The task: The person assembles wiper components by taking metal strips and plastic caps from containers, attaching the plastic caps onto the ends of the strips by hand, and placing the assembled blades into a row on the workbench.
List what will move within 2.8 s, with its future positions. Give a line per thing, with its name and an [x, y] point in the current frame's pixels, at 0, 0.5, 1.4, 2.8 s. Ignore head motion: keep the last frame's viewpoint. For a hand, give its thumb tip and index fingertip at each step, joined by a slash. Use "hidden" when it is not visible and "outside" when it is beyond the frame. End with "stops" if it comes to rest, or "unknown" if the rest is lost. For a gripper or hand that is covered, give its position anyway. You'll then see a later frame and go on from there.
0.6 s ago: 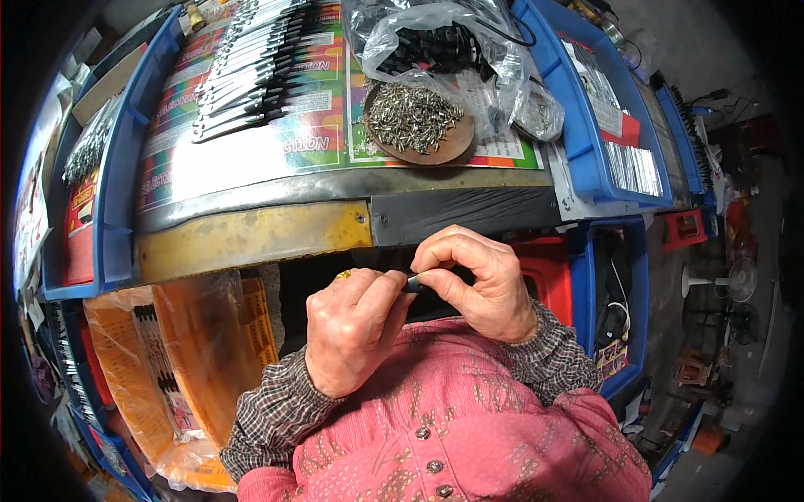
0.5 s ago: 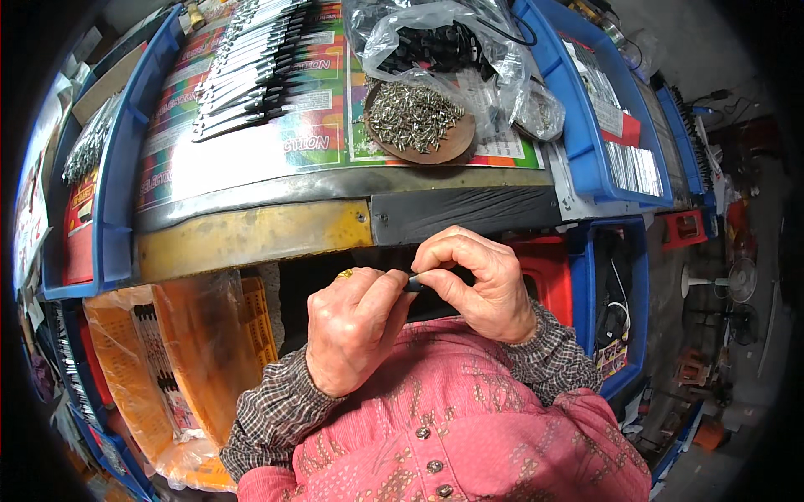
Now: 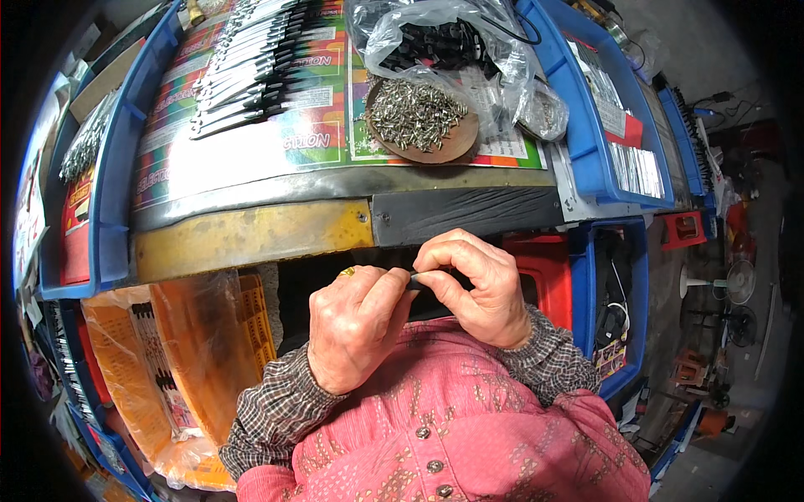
wiper piece with black plastic cap: [413, 281] [410, 285] [426, 277] [395, 255]
left hand: [408, 295]/[405, 280] [402, 292]/[404, 275] [410, 288]/[416, 265] [374, 270]/[374, 253]
right hand: [422, 274]/[428, 265] [425, 296]/[419, 275] [429, 269]/[421, 272] [436, 174]/[435, 154]

